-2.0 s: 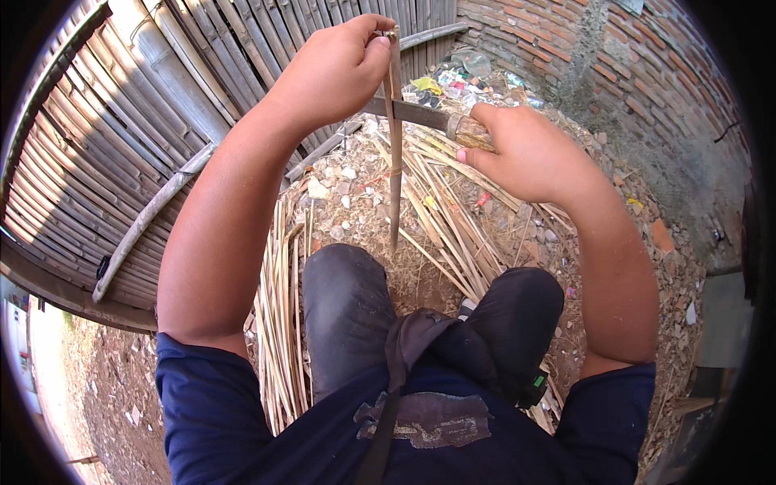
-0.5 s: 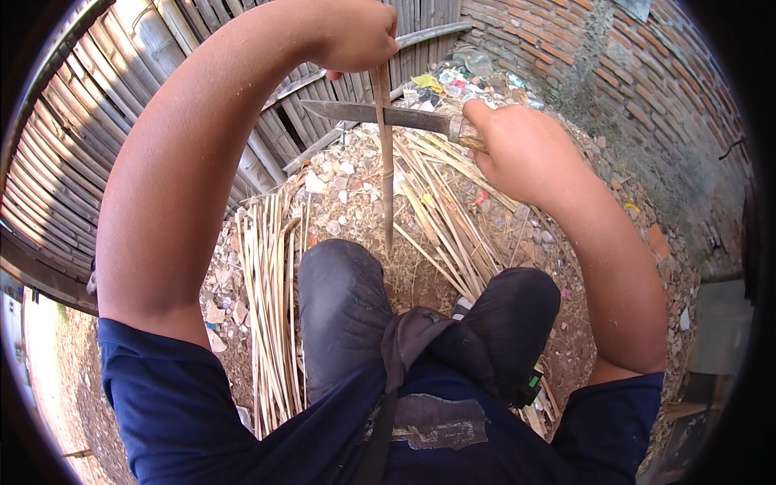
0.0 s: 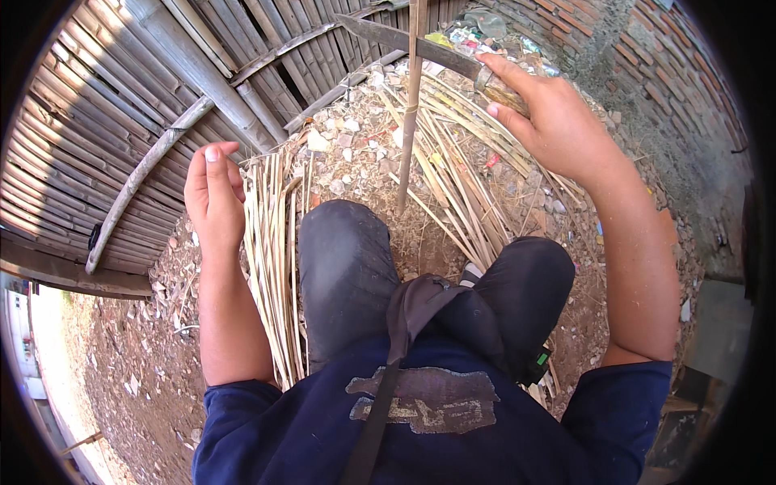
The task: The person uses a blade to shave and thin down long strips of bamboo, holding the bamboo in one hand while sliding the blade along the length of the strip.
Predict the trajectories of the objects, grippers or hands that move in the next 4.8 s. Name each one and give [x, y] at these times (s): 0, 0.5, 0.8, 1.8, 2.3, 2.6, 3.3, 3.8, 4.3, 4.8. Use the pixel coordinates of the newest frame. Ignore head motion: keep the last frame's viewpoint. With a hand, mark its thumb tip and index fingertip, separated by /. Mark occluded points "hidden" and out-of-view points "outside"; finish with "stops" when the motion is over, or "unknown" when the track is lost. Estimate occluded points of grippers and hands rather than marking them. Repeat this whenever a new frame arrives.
machete with wooden handle: [444, 57] [436, 74] [443, 100] [411, 90] [425, 102] [509, 71] [475, 89] [456, 89] [436, 72] [439, 95]
long partly split bamboo strip: [412, 97] [401, 107] [417, 94] [394, 80] [419, 102] [483, 80] [477, 84] [451, 88] [429, 86] [450, 87]
left hand: [209, 149]/[234, 144] [240, 239]/[255, 243] [245, 229]/[261, 231] [251, 248]/[268, 253] [260, 258]/[277, 263] [258, 261]/[275, 265] [441, 174]/[425, 165] [426, 164]/[415, 174] [352, 153]/[344, 144] [323, 156]/[330, 153]
right hand: [506, 101]/[499, 57] [502, 115]/[513, 91] [518, 144]/[525, 119] [485, 125]/[481, 104] [494, 138]/[491, 118] [567, 123]/[572, 97] [522, 122]/[536, 109] [472, 140]/[482, 137] [457, 126]/[472, 115] [487, 134]/[493, 123]

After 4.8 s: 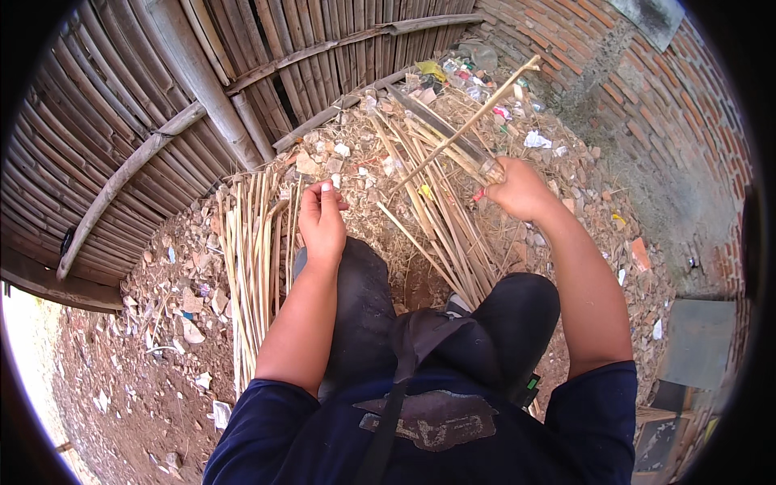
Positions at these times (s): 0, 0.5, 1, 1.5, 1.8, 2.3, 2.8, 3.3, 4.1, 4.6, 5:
machete with wooden handle: [452, 136] [528, 97] [479, 134] [440, 120] [446, 132] [447, 138] [436, 142] [421, 151] [411, 145] [409, 149] [404, 170]
long partly split bamboo strip: [464, 129] [493, 114] [475, 139] [431, 130] [441, 135] [453, 138] [445, 127] [432, 136] [413, 128] [409, 133] [414, 138]
left hand: [328, 185]/[333, 183] [328, 188]/[327, 183] [328, 187]/[329, 182] [320, 187]/[326, 183] [315, 186]/[323, 183] [319, 179]/[323, 172] [542, 41]/[529, 24] [513, 2]/[491, 40] outside/[451, 14] outside/[435, 16] outside/[439, 27]
right hand: [496, 179]/[501, 168] [568, 146]/[576, 147] [519, 183]/[531, 172] [484, 163]/[488, 142] [497, 162]/[500, 147] [495, 186]/[500, 164] [473, 186]/[477, 170] [476, 181]/[474, 168] [460, 178]/[457, 167] [461, 170]/[455, 160] [448, 213]/[438, 206]

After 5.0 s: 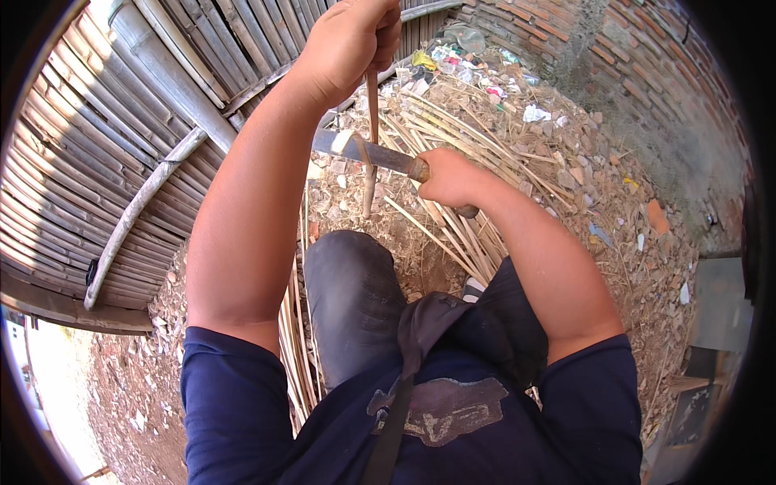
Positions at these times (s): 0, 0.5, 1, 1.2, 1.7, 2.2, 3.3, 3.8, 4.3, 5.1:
machete with wooden handle: [388, 158] [382, 137] [372, 136] [371, 142] [371, 141] [374, 158] [374, 169] [373, 172] [371, 185] [383, 194]
long partly split bamboo strip: [373, 125] [364, 130] [357, 123] [358, 127] [352, 127] [350, 134] [338, 128] [332, 126] [318, 124] [295, 138]
left hand: outside/[371, 20] outside/[341, 5] outside outside outside outside outside outside outside [193, 49]/[188, 40]
right hand: [436, 192]/[427, 187] [447, 147]/[435, 139] [432, 160]/[427, 150] [428, 169]/[421, 156] [426, 165]/[424, 154] [426, 174]/[419, 162] [422, 183]/[417, 177] [414, 197]/[410, 186] [412, 201]/[407, 194] [426, 206]/[417, 196]

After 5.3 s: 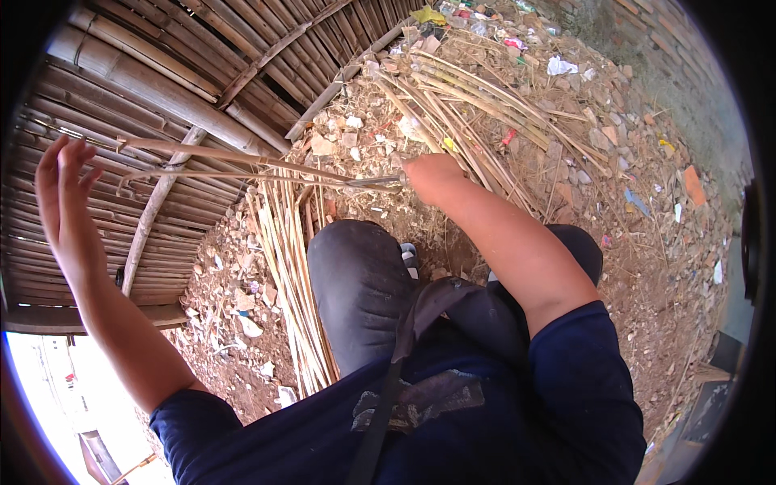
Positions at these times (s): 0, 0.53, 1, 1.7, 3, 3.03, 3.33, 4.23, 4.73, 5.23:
machete with wooden handle: [382, 181] [396, 159] [409, 137] [423, 128] [405, 125] [410, 126] [424, 142] [416, 144] [419, 165] [417, 165]
long partly split bamboo strip: [261, 161] [280, 215] [321, 161] [329, 183] [328, 173] [329, 173] [353, 188] [353, 189] [361, 201] [355, 204]
left hand: [84, 139]/[84, 123] [259, 245]/[242, 248] [273, 259]/[272, 271] [296, 312]/[291, 309] [326, 238]/[316, 229] [322, 237]/[312, 227] [340, 247]/[338, 243] [344, 244]/[339, 243] [348, 245]/[344, 243] [347, 239]/[343, 246]
right hand: [432, 185]/[423, 177] [430, 183]/[425, 177] [467, 159]/[466, 144] [486, 141]/[482, 136] [465, 152]/[466, 143] [468, 152]/[468, 142] [483, 163]/[479, 150] [476, 171]/[471, 159] [469, 201]/[472, 183] [461, 189]/[465, 175]

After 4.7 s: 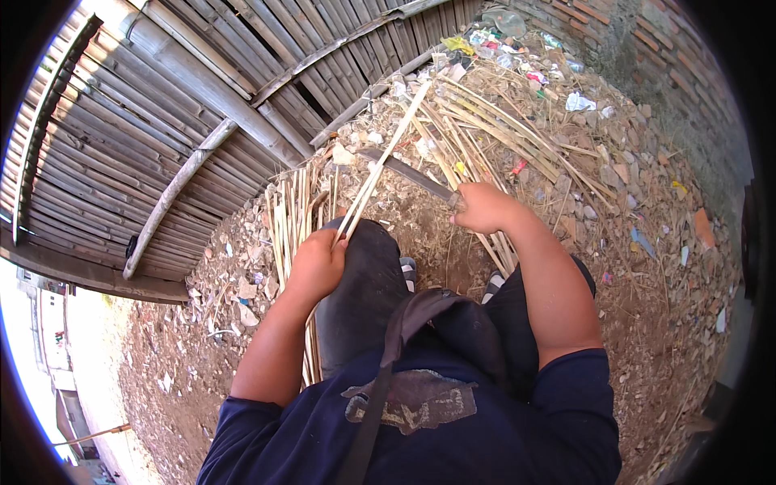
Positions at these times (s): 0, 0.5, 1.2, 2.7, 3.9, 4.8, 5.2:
machete with wooden handle: [418, 178] [416, 178] [417, 154] [409, 210] [402, 191] [404, 196] [414, 192]
long partly split bamboo strip: [360, 204] [355, 206] [360, 205] [326, 236] [300, 137] [324, 151] [335, 136]
left hand: [342, 242]/[339, 240] [342, 236]/[339, 243] [339, 249]/[330, 253] [294, 256]/[286, 256] [298, 113]/[252, 120] [281, 156]/[301, 158] [324, 130]/[328, 133]
right hand: [461, 216]/[467, 200] [455, 204]/[461, 191] [453, 187]/[464, 174] [452, 236]/[445, 219] [439, 224]/[439, 219] [435, 229]/[435, 225] [435, 224]/[438, 215]

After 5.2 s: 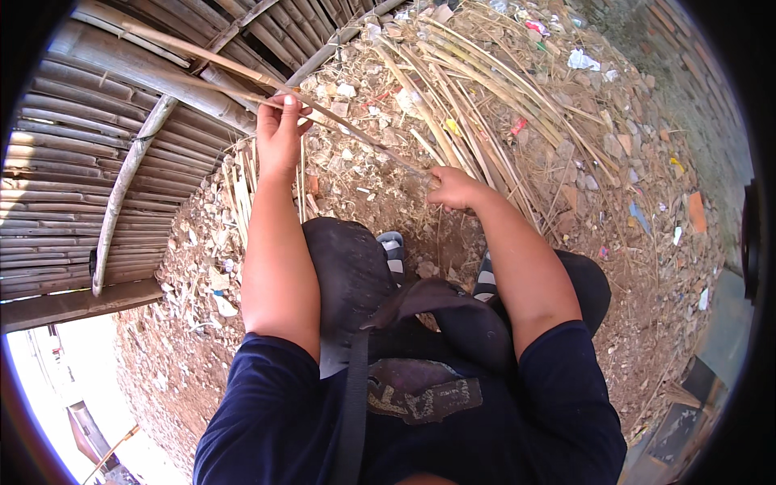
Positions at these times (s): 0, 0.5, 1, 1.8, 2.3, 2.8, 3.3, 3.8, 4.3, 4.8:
machete with wooden handle: [400, 161] [419, 169] [423, 164] [425, 167] [427, 168] [426, 168] [430, 157] [431, 172] stops
long partly split bamboo strip: [297, 103] [325, 86] [326, 78] [330, 72] [332, 70] [340, 72] [342, 76] [344, 61] [311, 106] [329, 70]
left hand: [281, 97]/[288, 100] [318, 84]/[325, 92] [331, 78]/[337, 86] [347, 80]/[349, 87] [357, 78]/[357, 85] [354, 76]/[353, 85] [359, 73]/[358, 81] [349, 81]/[359, 86] [315, 12]/[414, 35] [219, 23]/[287, 51]
right hand: [428, 202]/[430, 188] [449, 192]/[453, 181] [455, 186]/[456, 176] [450, 192]/[452, 185] [448, 190]/[454, 187] [444, 194]/[449, 183] [445, 183]/[448, 178] [454, 189]/[453, 177] [459, 191]/[455, 183] [452, 190]/[448, 183]

